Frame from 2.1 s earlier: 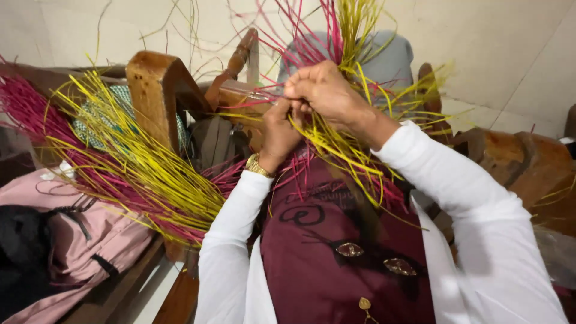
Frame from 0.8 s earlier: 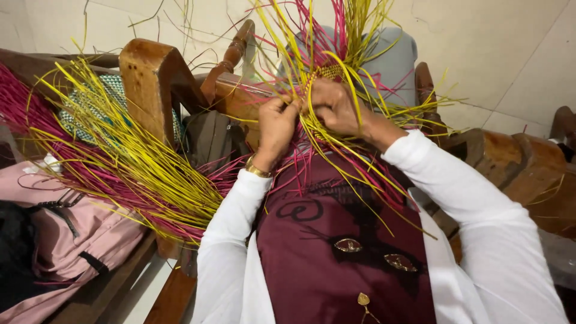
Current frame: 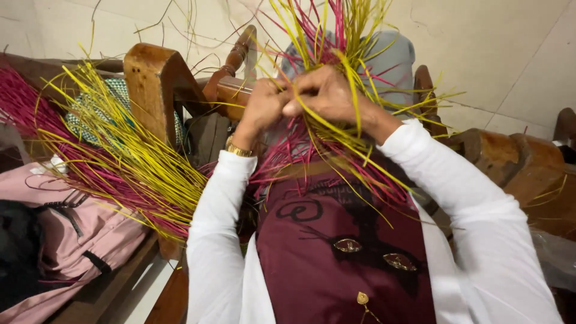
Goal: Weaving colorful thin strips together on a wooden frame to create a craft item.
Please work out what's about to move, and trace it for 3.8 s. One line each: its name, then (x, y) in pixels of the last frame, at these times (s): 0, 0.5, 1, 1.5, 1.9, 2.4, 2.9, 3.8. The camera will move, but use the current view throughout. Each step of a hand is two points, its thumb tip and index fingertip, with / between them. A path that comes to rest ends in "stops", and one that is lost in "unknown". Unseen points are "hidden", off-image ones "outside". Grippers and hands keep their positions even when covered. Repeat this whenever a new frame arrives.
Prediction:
left hand: (293, 96)/(296, 99) (291, 103)/(289, 103) (280, 102)/(274, 92) (286, 105)/(292, 106) (285, 107)/(294, 105) (286, 106)/(297, 107) (290, 100)/(287, 94) (293, 100)/(292, 103)
right hand: (289, 110)/(295, 110) (320, 91)/(310, 88) (303, 109)/(305, 97) (290, 100)/(289, 94) (295, 93)/(297, 92) (298, 97)/(299, 94) (299, 95)/(297, 93) (296, 88)/(294, 88)

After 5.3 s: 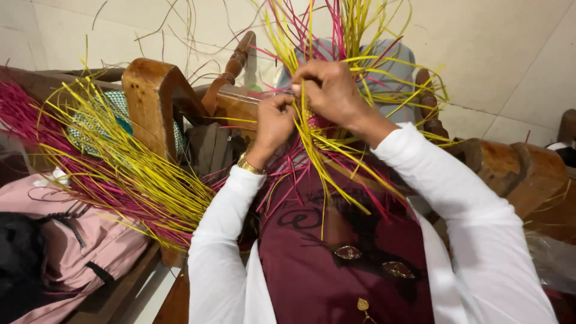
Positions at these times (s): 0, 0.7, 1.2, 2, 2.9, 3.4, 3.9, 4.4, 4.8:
left hand: (290, 108)/(299, 106) (298, 103)/(291, 99) (293, 104)/(303, 96) (286, 111)/(292, 110) (291, 108)/(297, 100) (301, 108)/(305, 107) (303, 103)/(303, 102) stops
right hand: (298, 84)/(293, 84) (309, 111)/(301, 105) (302, 109)/(303, 107) (302, 113)/(291, 96) (302, 100)/(298, 92) (307, 96)/(303, 95) (312, 93)/(308, 97) (308, 106)/(305, 105) (306, 135)/(307, 132)

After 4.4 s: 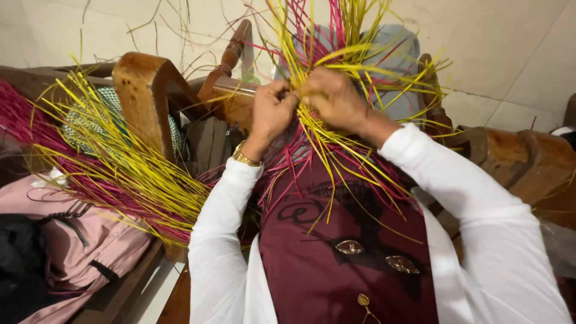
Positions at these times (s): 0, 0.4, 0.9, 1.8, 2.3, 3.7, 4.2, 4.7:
pink and yellow woven piece with loose strips: (324, 95) (323, 88) (314, 99) (315, 95) (315, 94) (303, 100) (297, 106) (300, 103)
left hand: (295, 96)/(297, 97) (298, 95)/(296, 100) (281, 108)/(288, 101) (284, 104)/(289, 108) (291, 97)/(293, 102) (260, 72)/(260, 80) (263, 114)/(268, 112) (248, 142)/(248, 147)
right hand: (305, 98)/(302, 97) (303, 128)/(304, 125) (300, 106)/(291, 98) (298, 134)/(301, 136) (292, 138)/(302, 132) (294, 141)/(295, 137) (271, 109)/(272, 110) (285, 115)/(275, 106)

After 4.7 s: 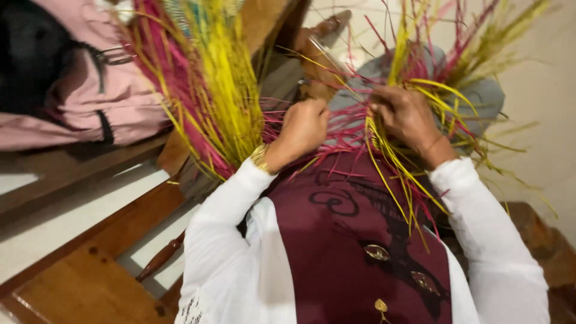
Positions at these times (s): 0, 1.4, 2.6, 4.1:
pink and yellow woven piece with loose strips: (403, 103) (407, 100) (392, 108) (400, 107)
left hand: (328, 113)/(323, 118) (202, 96)/(203, 93) (183, 89)/(187, 81) (161, 64)/(162, 59)
right hand: (375, 108)/(371, 97) (431, 55)/(437, 41) (359, 126)/(357, 119) (362, 125)/(360, 117)

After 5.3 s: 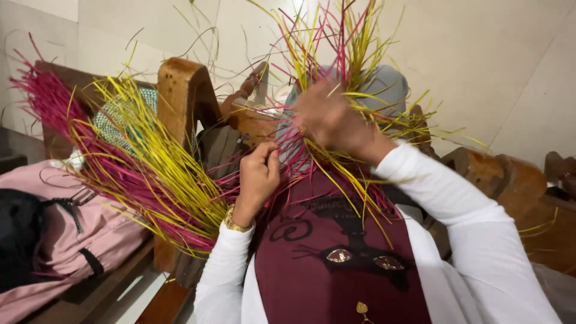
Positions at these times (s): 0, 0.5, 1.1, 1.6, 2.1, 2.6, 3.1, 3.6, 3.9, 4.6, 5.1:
pink and yellow woven piece with loose strips: (335, 112) (318, 119) (320, 124) (330, 111) (323, 112) (324, 113) (317, 117) (324, 118) (325, 114) (327, 114) (325, 121)
single yellow strip: hidden hidden hidden hidden hidden hidden hidden hidden hidden (170, 173) (224, 145)
left hand: (274, 153)/(280, 151) (260, 143)/(265, 142) (219, 133)/(218, 118) (269, 145)/(271, 145) (257, 168)/(257, 172) (204, 187)/(200, 173) (143, 181)/(143, 172) (163, 184)/(163, 174) (170, 185)/(173, 179) (172, 182)/(174, 177) (274, 124)/(285, 115)
right hand: (288, 107)/(302, 117) (287, 152)/(291, 154) (303, 116)/(297, 118) (284, 137)/(290, 136) (288, 153)/(290, 154) (298, 130)/(289, 127) (292, 126)/(290, 127) (307, 132)/(299, 129) (306, 131)/(299, 128) (307, 130)/(299, 128) (306, 125)/(297, 101)

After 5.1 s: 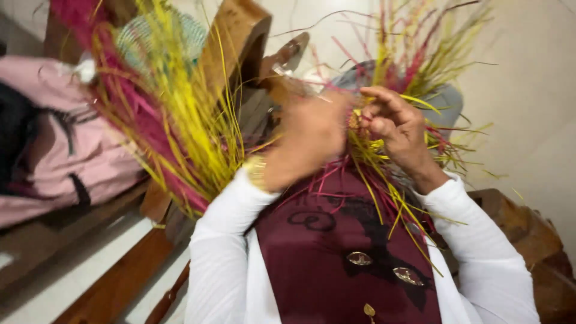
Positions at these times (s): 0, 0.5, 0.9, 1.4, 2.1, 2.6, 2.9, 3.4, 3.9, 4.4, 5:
single yellow strip: (268, 115) (333, 103) (332, 125) (328, 137) (327, 126) (316, 113) (345, 141) (110, 178) (332, 116) (351, 141) (365, 108)
left hand: (339, 111)/(353, 105) (310, 112)/(314, 112) (306, 137)/(315, 138) (321, 143)/(327, 144) (284, 149)/(290, 150) (316, 147)/(307, 115) (341, 151)/(346, 147) (105, 175)/(111, 167) (326, 132)/(338, 134) (337, 154)/(342, 161) (349, 108)/(354, 107)
right hand: (370, 122)/(364, 93) (484, 51)/(471, 79) (430, 83)/(422, 81) (340, 142)/(331, 131) (389, 96)/(387, 94) (423, 92)/(423, 91) (378, 127)/(373, 126) (381, 98)/(372, 102) (355, 132)/(352, 123) (387, 111)/(387, 111) (394, 104)/(394, 91)

